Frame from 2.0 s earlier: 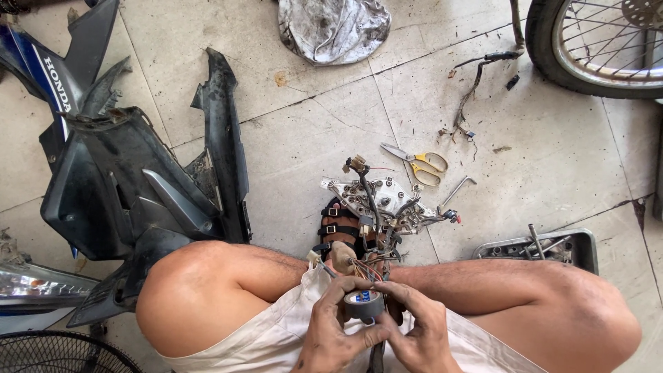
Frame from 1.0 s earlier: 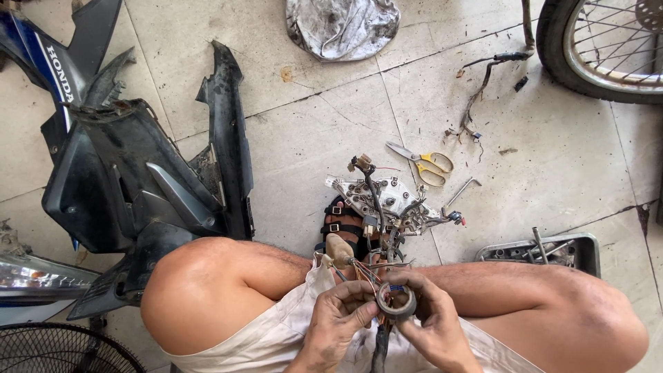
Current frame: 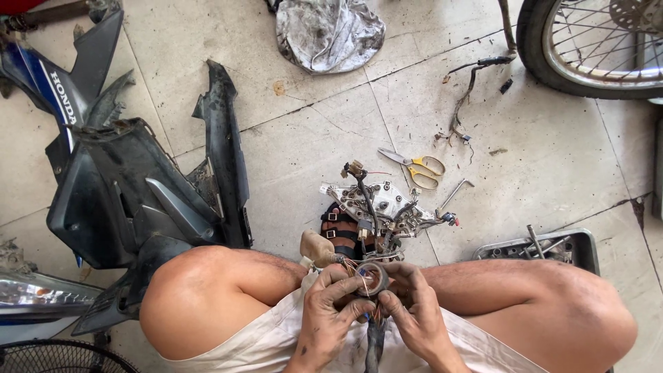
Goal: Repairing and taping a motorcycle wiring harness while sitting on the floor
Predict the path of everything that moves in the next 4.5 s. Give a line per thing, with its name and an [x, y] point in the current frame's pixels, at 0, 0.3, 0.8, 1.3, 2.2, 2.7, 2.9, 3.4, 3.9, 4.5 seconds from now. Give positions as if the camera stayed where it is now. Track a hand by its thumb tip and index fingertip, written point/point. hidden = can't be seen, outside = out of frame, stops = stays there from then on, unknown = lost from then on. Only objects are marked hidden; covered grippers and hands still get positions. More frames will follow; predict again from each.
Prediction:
roll of black electrical tape: [371, 279] [358, 278] [357, 303] [377, 311] [386, 301] [381, 283] [371, 278] [366, 274] [361, 272] [351, 277]
left hand: [376, 308]/[372, 282] [371, 300]/[356, 303] [345, 286]/[364, 295] [359, 296]/[371, 297] [367, 307]/[368, 296] [362, 297]/[359, 290] [355, 287]/[356, 283] [360, 293]/[360, 283] [361, 290]/[333, 285] [365, 291]/[359, 291]
right hand: [379, 296]/[382, 269] [370, 310]/[383, 261] [371, 307]/[373, 285] [373, 309]/[378, 292] [380, 293]/[373, 282] [382, 300]/[389, 261] [364, 303]/[380, 256] [365, 308]/[387, 244] [360, 311]/[373, 268] [368, 318]/[371, 290]

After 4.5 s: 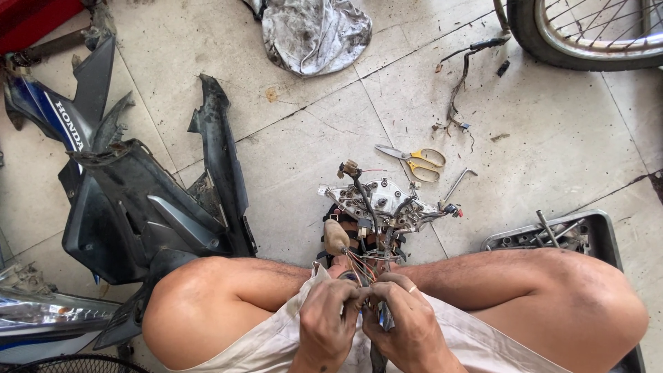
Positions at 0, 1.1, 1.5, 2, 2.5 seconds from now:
roll of black electrical tape: [349, 280] [372, 322] [384, 310] [394, 301] [382, 284]
left hand: [363, 293]/[356, 294] [359, 301]/[370, 297] [352, 297]/[363, 296] [378, 308]/[378, 300] [361, 284]/[359, 270]
right hand: [370, 320]/[369, 292] [379, 313]/[377, 298] [378, 305]/[383, 285] [370, 337]/[383, 292] [368, 295]/[374, 269]

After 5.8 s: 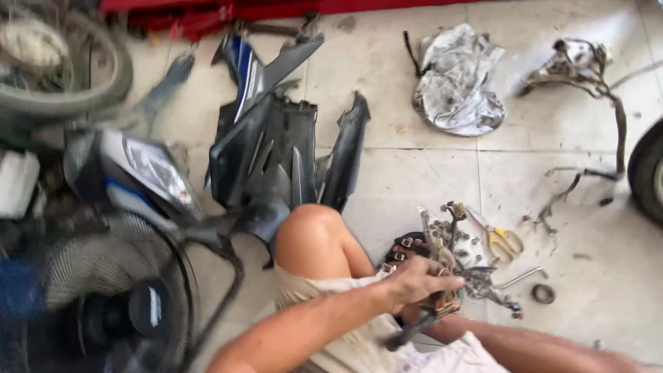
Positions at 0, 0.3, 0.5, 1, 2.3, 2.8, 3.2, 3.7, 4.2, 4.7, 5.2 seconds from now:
motorcycle wiring harness with coloured wires: [443, 290] [437, 295] [455, 295] [459, 304] [439, 285] [436, 293] [439, 297] [442, 297] [446, 307] [457, 304] [467, 307]
left hand: [459, 284]/[450, 288] [449, 280]/[441, 290] [457, 281]/[456, 293] [451, 295]/[455, 300] [449, 278]/[449, 272] [446, 284]/[446, 280] [443, 283]/[445, 278] [447, 284]/[448, 281] [448, 294]/[452, 291] [453, 294]/[457, 290] [458, 299]/[462, 291]

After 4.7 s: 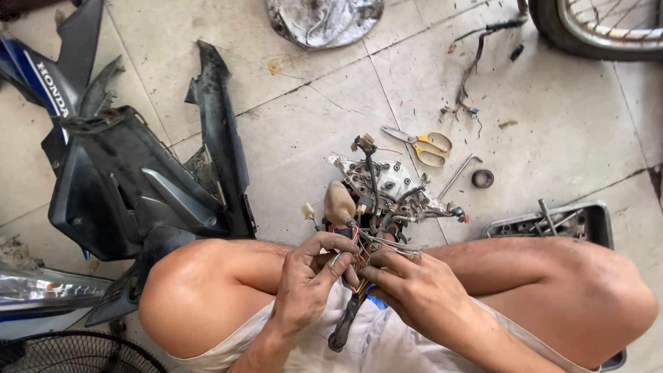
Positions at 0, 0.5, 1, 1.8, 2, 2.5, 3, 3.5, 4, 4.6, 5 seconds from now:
left hand: [351, 260]/[354, 252] [355, 265]/[355, 254] [352, 269]/[350, 250] [344, 267]/[346, 259] [348, 271]/[350, 262] [358, 273]/[363, 268] [358, 279]/[355, 256] [353, 296]/[357, 258] [353, 292]/[351, 250] [362, 297]/[361, 252] [361, 297]/[362, 255]
right hand: [373, 293]/[362, 274] [369, 296]/[369, 284] [388, 291]/[382, 265] [379, 316]/[374, 299] [374, 294]/[363, 282] [373, 296]/[363, 254] [371, 294]/[363, 293] [377, 293]/[367, 282] [371, 301]/[376, 297] [372, 291]/[366, 288] [369, 294]/[366, 287]

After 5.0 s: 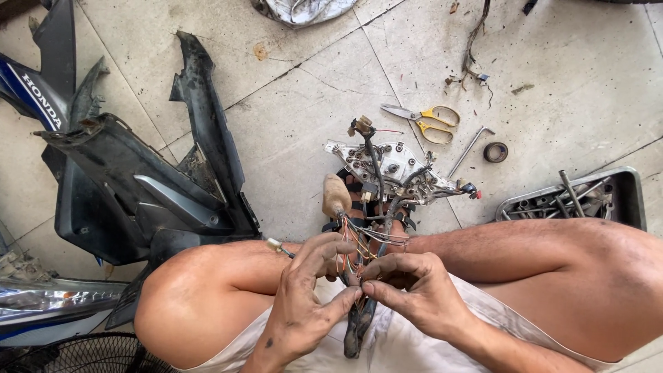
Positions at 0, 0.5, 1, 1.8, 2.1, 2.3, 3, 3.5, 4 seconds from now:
motorcycle wiring harness with coloured wires: [358, 271] [359, 273] [359, 280] [360, 279] [360, 277] [361, 278] [368, 286] [368, 284] [370, 280]
left hand: [357, 296]/[355, 252] [353, 297]/[354, 249] [353, 305]/[361, 260] [360, 302]/[360, 252] [362, 295]/[364, 254] [353, 294]/[361, 259] [367, 293]/[370, 283] [367, 289]/[375, 284] [356, 280]/[360, 254]
right hand: [367, 291]/[363, 283] [366, 297]/[380, 285] [370, 304]/[373, 295] [371, 300]/[369, 279] [365, 300]/[378, 271] [372, 297]/[377, 283] [386, 306]/[384, 299] [381, 299]/[380, 290] [388, 296]/[391, 288]

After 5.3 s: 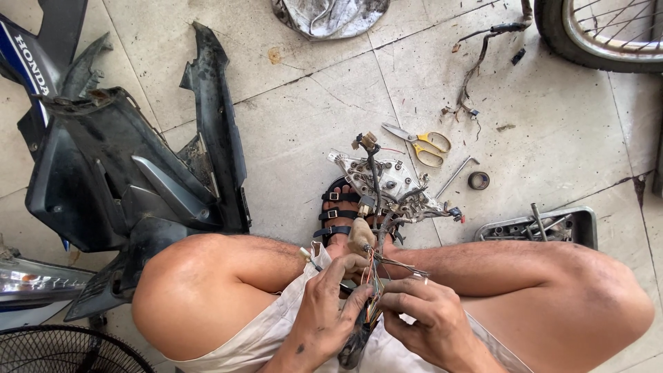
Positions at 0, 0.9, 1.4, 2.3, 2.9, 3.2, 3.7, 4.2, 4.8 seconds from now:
motorcycle wiring harness with coloured wires: [373, 284] [378, 285] [378, 286] [392, 290] [397, 290] [401, 290] [401, 290] [405, 293] [407, 293]
left hand: [369, 289]/[364, 268] [379, 307]/[371, 274] [381, 312]/[385, 298] [386, 303]/[392, 299] [392, 307]/[402, 297] [399, 310]/[406, 303] [396, 301]/[407, 295] [404, 312]/[406, 306] [405, 309]/[408, 302]
right hand: [387, 316]/[377, 304] [393, 308]/[394, 300] [394, 303]/[392, 294] [394, 312]/[406, 321] [405, 337]/[417, 338] [405, 341]/[418, 341] [404, 332]/[414, 338] [409, 345]/[416, 349] [412, 348]/[421, 348]

